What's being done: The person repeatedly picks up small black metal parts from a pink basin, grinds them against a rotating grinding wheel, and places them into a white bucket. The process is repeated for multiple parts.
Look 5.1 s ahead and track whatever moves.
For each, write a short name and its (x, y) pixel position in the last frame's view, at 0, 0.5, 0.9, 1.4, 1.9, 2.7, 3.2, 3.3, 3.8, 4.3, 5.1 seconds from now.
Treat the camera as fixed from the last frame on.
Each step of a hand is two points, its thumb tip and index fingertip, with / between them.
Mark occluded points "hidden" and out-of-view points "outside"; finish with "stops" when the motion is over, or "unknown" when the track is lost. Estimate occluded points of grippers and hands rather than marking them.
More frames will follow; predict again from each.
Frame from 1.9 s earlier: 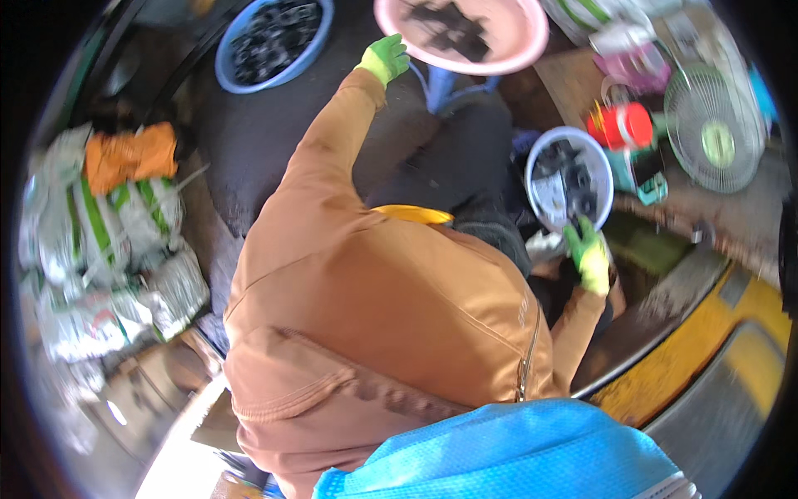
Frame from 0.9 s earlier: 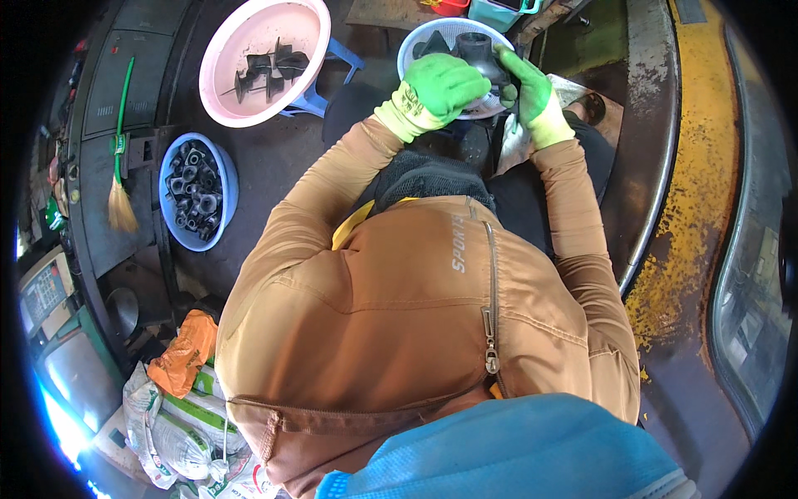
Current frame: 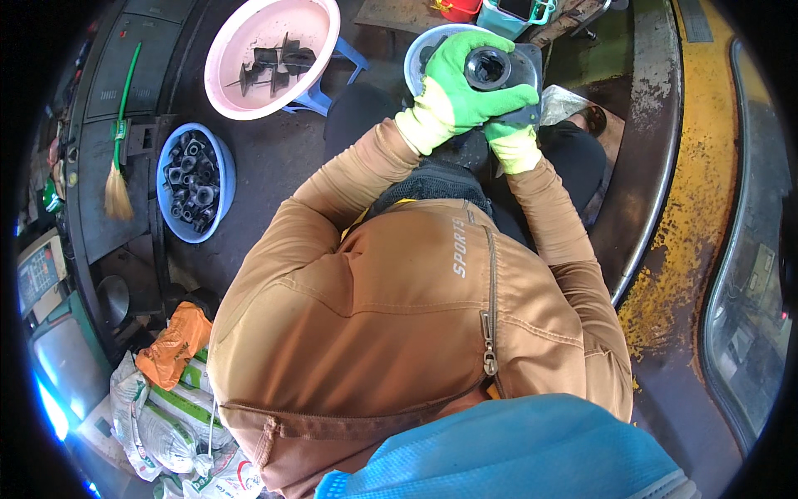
black square-flanged horn part: (495, 75) (498, 90) (490, 111) (514, 79) (500, 90) (513, 74) (514, 86) (512, 90) (502, 102) (517, 85) (502, 105)
left hand: (522, 95)/(508, 52) (509, 113)/(523, 79) (477, 138)/(517, 109) (535, 96)/(526, 58) (516, 115)/(527, 81) (534, 97)/(531, 59) (531, 109)/(536, 69) (526, 116)/(538, 76) (507, 130)/(529, 101) (510, 112)/(546, 66) (511, 142)/(534, 105)
right hand: (473, 85)/(485, 56) (467, 124)/(469, 77) (483, 125)/(469, 86) (481, 87)/(495, 59) (472, 127)/(477, 81) (483, 83)/(505, 50) (482, 106)/(492, 68) (478, 119)/(489, 78) (479, 134)/(478, 86) (478, 112)/(486, 66) (470, 142)/(477, 88)

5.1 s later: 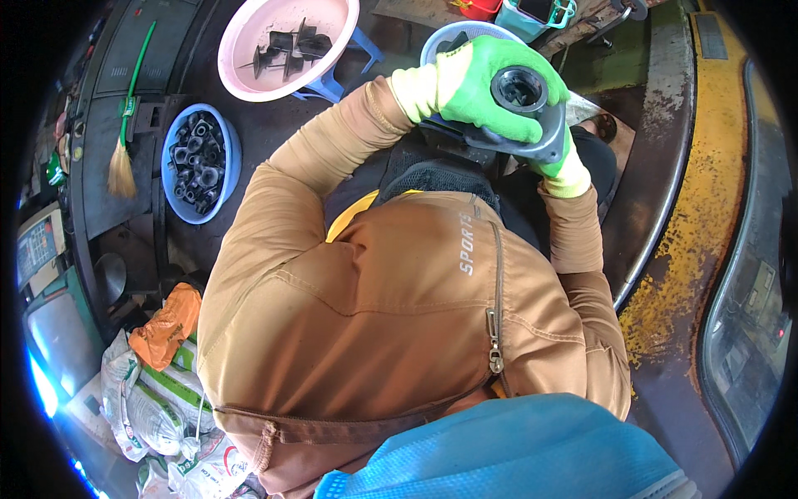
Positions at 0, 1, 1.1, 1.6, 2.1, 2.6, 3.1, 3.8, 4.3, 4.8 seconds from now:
black square-flanged horn part: (519, 101) (521, 116) (516, 121) (462, 12) (342, 29) (241, 179) hidden hidden hidden hidden
black square-flanged horn part: (450, 51) (450, 51) (450, 51) (450, 51) (450, 51) (450, 51) (450, 51) (459, 53) (509, 62) (518, 65)
small black-handled trimming knife: hidden hidden hidden (517, 79) (503, 82) (524, 89) (528, 99) (542, 93) (561, 62) hidden
left hand: (526, 137)/(551, 102) (533, 143)/(557, 106) (521, 160)/(552, 129) (503, 37)/(504, 3) (379, 24)/(361, 10) (252, 173)/(241, 179) (295, 79)/(298, 71) (460, 59)/(452, 53) (501, 82)/(482, 25) (539, 82)/(527, 46)
right hand: (484, 135)/(494, 83) (486, 142)/(500, 85) (484, 151)/(489, 94) (528, 65)/(499, 89) (490, 92)/(503, 81) (514, 97)/(522, 91) (519, 106)/(525, 94) (530, 96)/(539, 92) (537, 70)/(532, 53) (504, 91)/(522, 66)

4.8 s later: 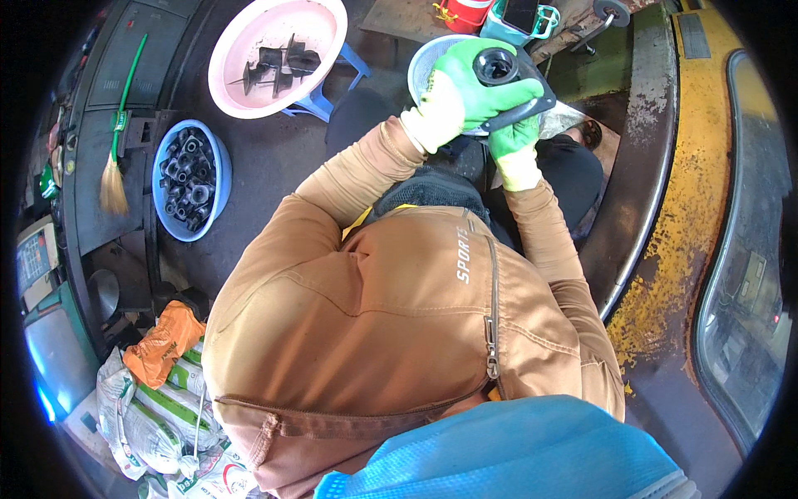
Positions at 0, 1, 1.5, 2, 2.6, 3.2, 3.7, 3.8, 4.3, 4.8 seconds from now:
black square-flanged horn part: (504, 79) (502, 124) (523, 95) (516, 105) (498, 133) (519, 92) (514, 99) (512, 101) (530, 93) (525, 95)
left hand: (525, 95)/(512, 60) (500, 157)/(529, 132) (540, 113)/(540, 74) (528, 124)/(539, 90) (494, 160)/(522, 136) (535, 115)/(540, 71) (532, 116)/(536, 79) (529, 119)/(536, 85) (539, 112)/(548, 93) (543, 113)/(540, 80)
right hand: (491, 104)/(508, 79) (475, 154)/(474, 111) (492, 94)/(510, 66) (481, 129)/(493, 90) (478, 159)/(475, 119) (486, 98)/(508, 67) (487, 105)/(503, 77) (480, 117)/(501, 80) (509, 93)/(517, 73) (490, 110)/(504, 76)

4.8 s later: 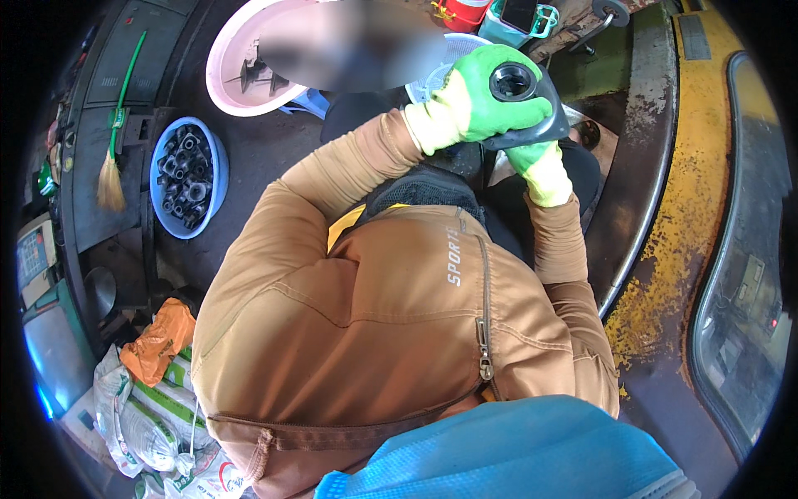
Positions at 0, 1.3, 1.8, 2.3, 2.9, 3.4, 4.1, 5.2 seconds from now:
black square-flanged horn part: (520, 94) (523, 107) (490, 159) (363, 24) hidden hidden hidden hidden
black square-flanged horn part: hidden hidden hidden (485, 92) (485, 92) (491, 94) (498, 96) (502, 61)
small black-handled trimming knife: hidden hidden hidden hidden (508, 95) (522, 91) (544, 85) hidden
left hand: (538, 112)/(536, 78) (535, 127)/(543, 88) (478, 190)/(520, 170) (390, 43)/(390, 21) (173, 154)/(179, 148) (466, 273)/(519, 263) (497, 90)/(503, 76) (526, 84)/(515, 44)
right hand: (485, 108)/(500, 75) (488, 114)/(501, 83) (464, 179)/(448, 132) (482, 86)/(491, 74) (493, 102)/(506, 85) (494, 109)/(505, 105) (533, 87)/(546, 84) (498, 80)/(504, 59)

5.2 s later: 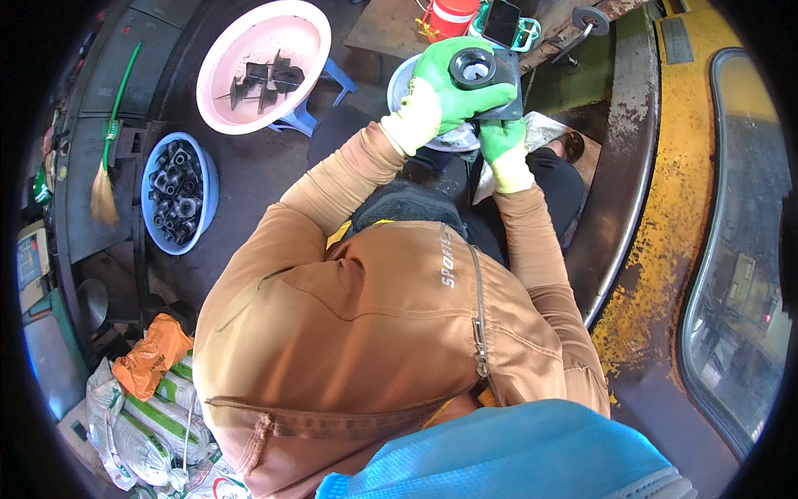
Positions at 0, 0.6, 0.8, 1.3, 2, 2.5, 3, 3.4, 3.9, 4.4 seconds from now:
black square-flanged horn part: (481, 77) (493, 99) (488, 118) (505, 84) (498, 106) (475, 142) (503, 100) (494, 108) (476, 145) (505, 94)
left hand: (504, 99)/(493, 60) (507, 126)/(507, 88) (485, 153)/(510, 120) (511, 113)/(516, 61) (511, 132)/(522, 97) (451, 172)/(500, 153) (522, 121)/(518, 79) (507, 133)/(516, 96) (458, 175)/(510, 154) (523, 117)/(512, 71)
right hand: (477, 97)/(484, 75) (463, 122)/(478, 84) (465, 141)/(467, 101) (485, 89)/(493, 64) (468, 134)/(481, 90) (460, 157)/(461, 115) (485, 103)/(503, 81) (464, 129)/(481, 88) (454, 143)/(455, 109) (487, 104)/(505, 80)

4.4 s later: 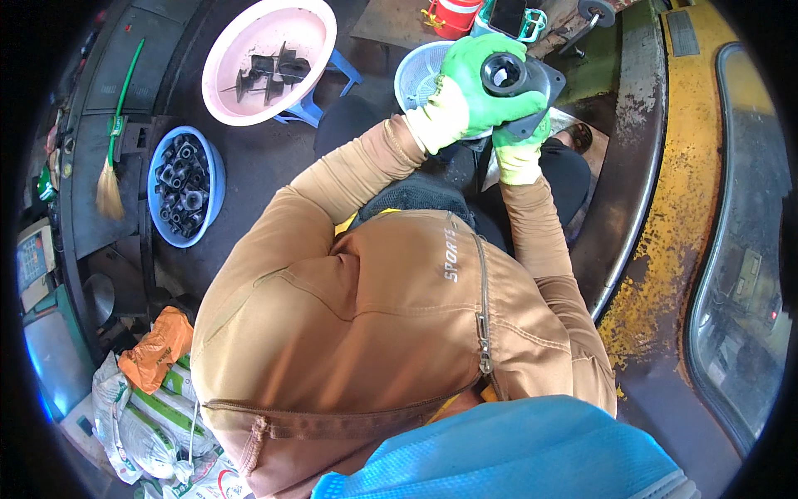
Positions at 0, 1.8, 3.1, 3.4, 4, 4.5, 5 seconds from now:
black square-flanged horn part: (512, 82) (317, 66) hidden hidden hidden hidden hidden
black square-flanged horn part: hidden (447, 86) (466, 89) (484, 80) (514, 74) (504, 79) (513, 73)
left hand: (531, 105)/(519, 59) (324, 79)/(327, 71) (475, 96)/(465, 79) (491, 88)/(479, 60) (531, 86)/(519, 61) (516, 99)/(521, 75) (503, 88)/(520, 36)
right hand: (494, 92)/(512, 68) (489, 129)/(478, 116) (524, 112)/(527, 105) (532, 113)/(535, 106) (486, 87)/(499, 62) (480, 98)/(485, 69) (482, 87)/(495, 56)

